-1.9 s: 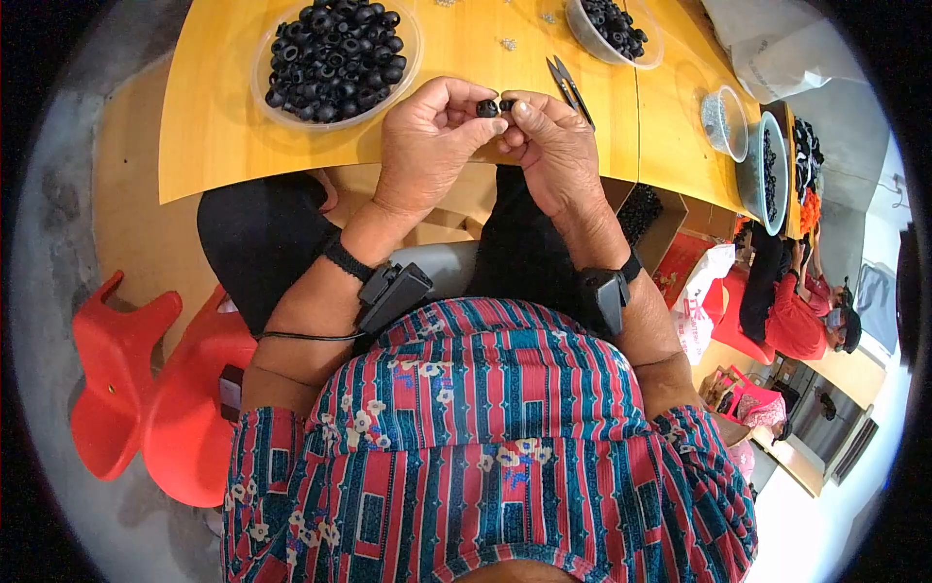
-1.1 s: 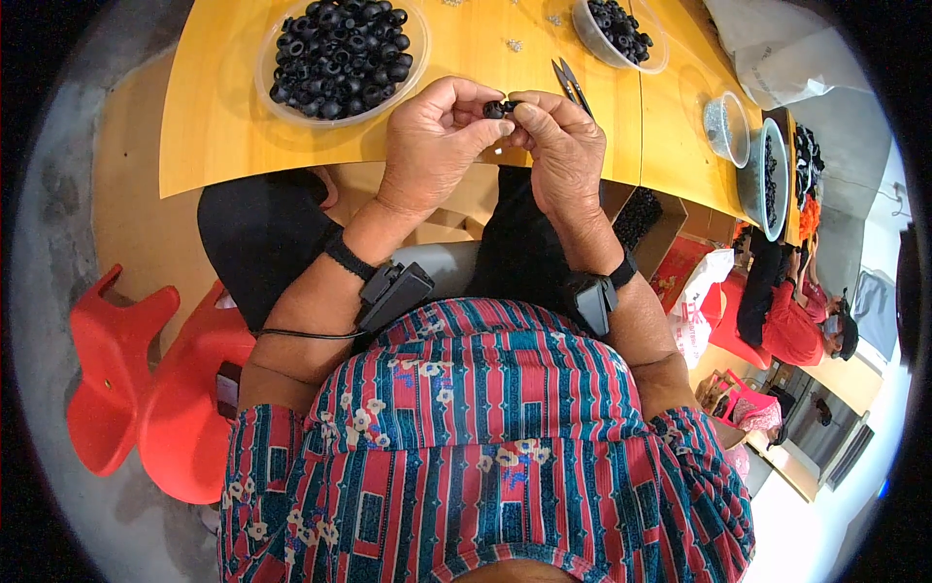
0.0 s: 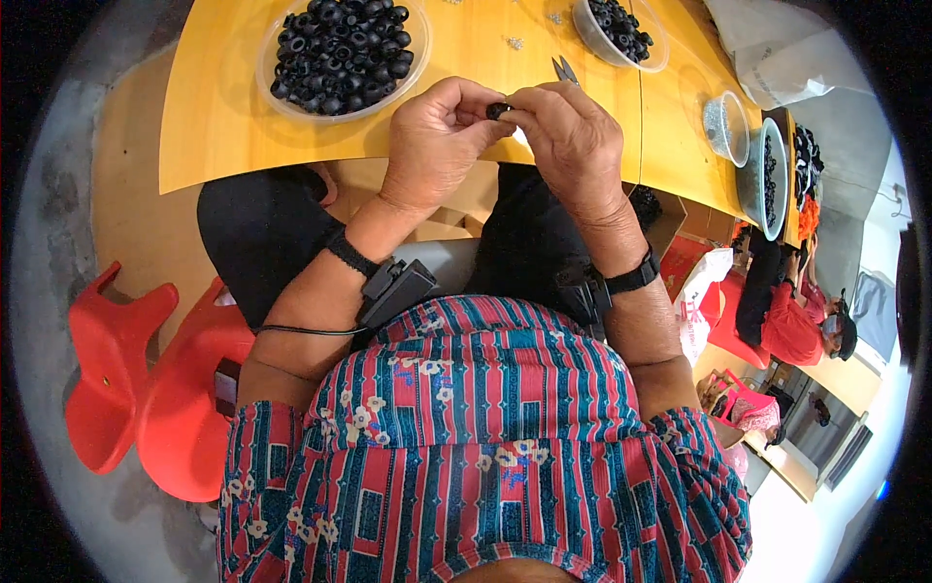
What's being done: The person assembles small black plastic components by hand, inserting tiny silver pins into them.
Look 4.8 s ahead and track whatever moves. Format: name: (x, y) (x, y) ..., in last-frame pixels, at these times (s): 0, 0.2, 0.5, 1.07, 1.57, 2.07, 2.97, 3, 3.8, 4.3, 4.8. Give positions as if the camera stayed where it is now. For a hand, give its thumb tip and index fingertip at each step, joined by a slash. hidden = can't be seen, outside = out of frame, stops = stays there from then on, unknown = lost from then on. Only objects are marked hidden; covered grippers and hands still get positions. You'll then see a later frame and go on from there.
black plastic cap-shaped housing: (495, 111) (492, 111) (489, 115) (467, 99) (473, 94) (475, 98) (476, 95) stops
left hand: (508, 126)/(498, 105) (508, 126)/(498, 107) (502, 128)/(495, 110) (475, 106)/(471, 94) (479, 101)/(477, 90) (482, 107)/(479, 82) (485, 106)/(472, 84) (485, 106)/(472, 84) (468, 98)/(469, 78) stops
right hand: (517, 113)/(523, 101) (512, 116)/(514, 102) (497, 119)/(502, 110) (476, 95)/(475, 95) (484, 85)/(471, 90) (490, 86)/(472, 92) (492, 85)/(483, 93) (493, 85)/(484, 93) (485, 83)/(481, 89) (486, 83)/(480, 84) (490, 85)/(495, 86)

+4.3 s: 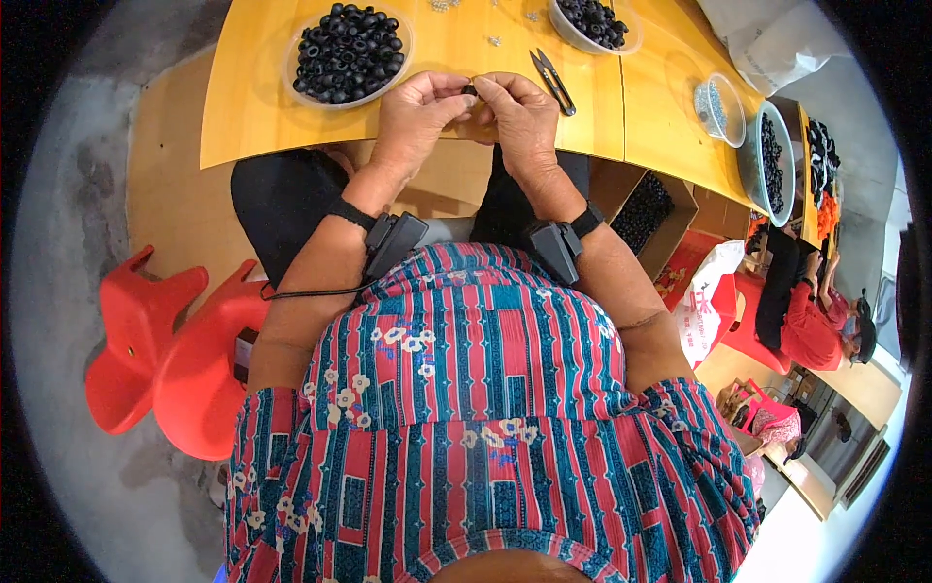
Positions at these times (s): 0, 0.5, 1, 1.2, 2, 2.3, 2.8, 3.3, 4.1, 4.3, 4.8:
left hand: (466, 97)/(467, 86) (469, 97)/(469, 85) (474, 98)/(474, 83) (474, 97)/(475, 80) (478, 97)/(473, 79) (479, 98)/(474, 72) (483, 98)/(477, 72) stops
right hand: (480, 85)/(476, 87) (484, 87)/(489, 87) (485, 87)/(497, 90) (482, 87)/(498, 90) (478, 77)/(483, 83) (487, 74)/(485, 77) (491, 80)/(487, 77) (496, 86)/(494, 79) stops

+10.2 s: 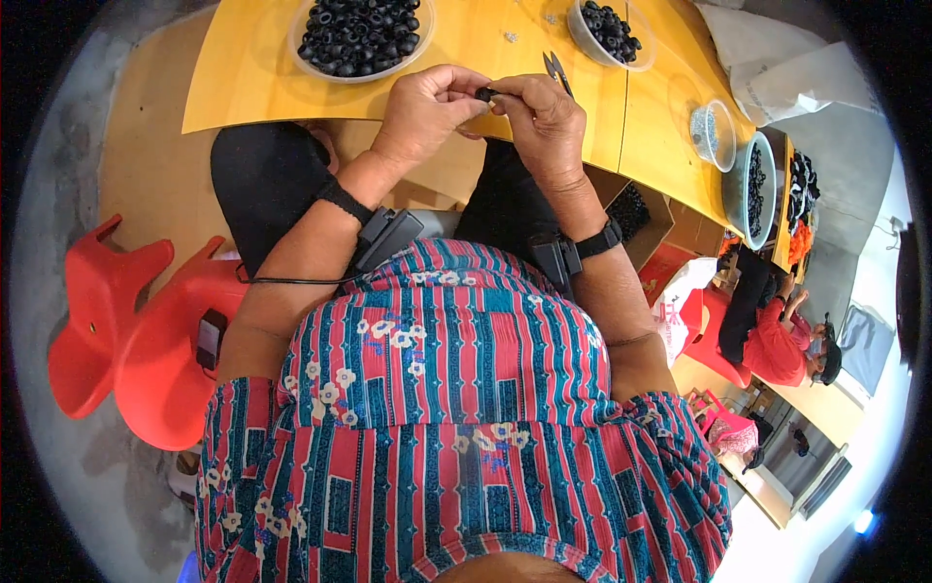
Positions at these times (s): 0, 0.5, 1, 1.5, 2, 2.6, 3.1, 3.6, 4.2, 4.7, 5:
left hand: (485, 107)/(488, 84) (480, 101)/(482, 83) (483, 102)/(487, 73) (484, 102)/(489, 69) (482, 94)/(487, 64) (479, 91)/(486, 66) (479, 92)/(484, 65) (485, 96)/(486, 69) (487, 104)/(494, 73) (493, 109)/(498, 77) (491, 110)/(499, 81)
right hand: (501, 100)/(500, 90) (500, 96)/(499, 86) (500, 96)/(499, 83) (503, 96)/(502, 86) (495, 91)/(495, 84) (505, 80)/(497, 80) (504, 83)/(493, 84) (507, 83)/(491, 72) (504, 88)/(486, 71) (501, 93)/(484, 76) (501, 95)/(482, 79)

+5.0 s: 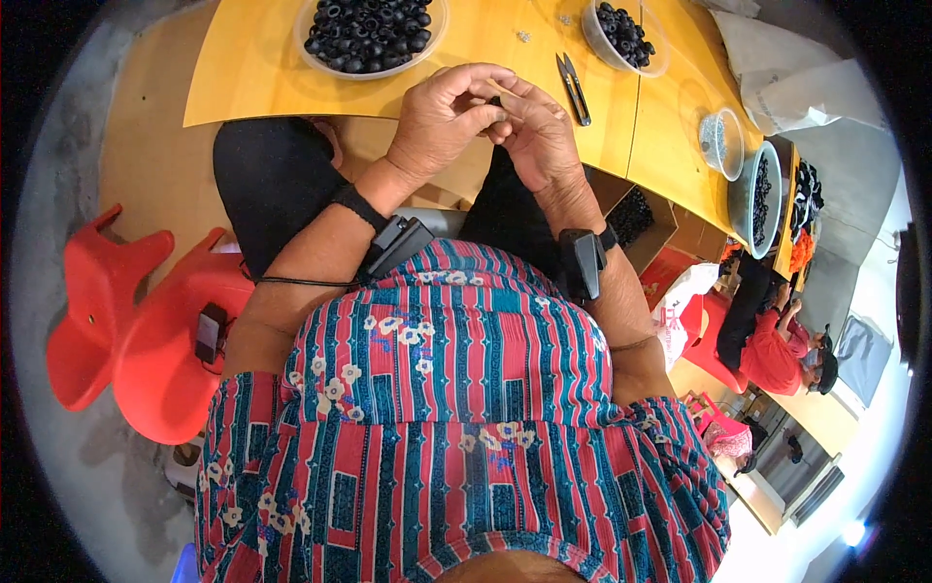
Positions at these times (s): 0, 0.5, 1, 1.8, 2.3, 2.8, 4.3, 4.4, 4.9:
black plastic cap-shaped housing: (494, 102) (495, 99) (492, 99) (489, 96) (494, 100) (490, 102) (474, 103) (480, 103) (480, 111)
left hand: (500, 111)/(510, 82) (493, 111)/(502, 76) (494, 107)/(498, 72) (488, 107)/(495, 74) (488, 108)/(498, 75) (501, 111)/(503, 79) (476, 116)/(484, 80) (477, 125)/(478, 74) (488, 121)/(497, 87)
right hand: (510, 96)/(492, 79) (509, 93)/(494, 78) (503, 95)/(496, 94) (499, 102)/(505, 94) (499, 108)/(510, 99) (501, 102)/(500, 91) (489, 102)/(476, 116) (490, 105)/(475, 111) (483, 117)/(474, 113)

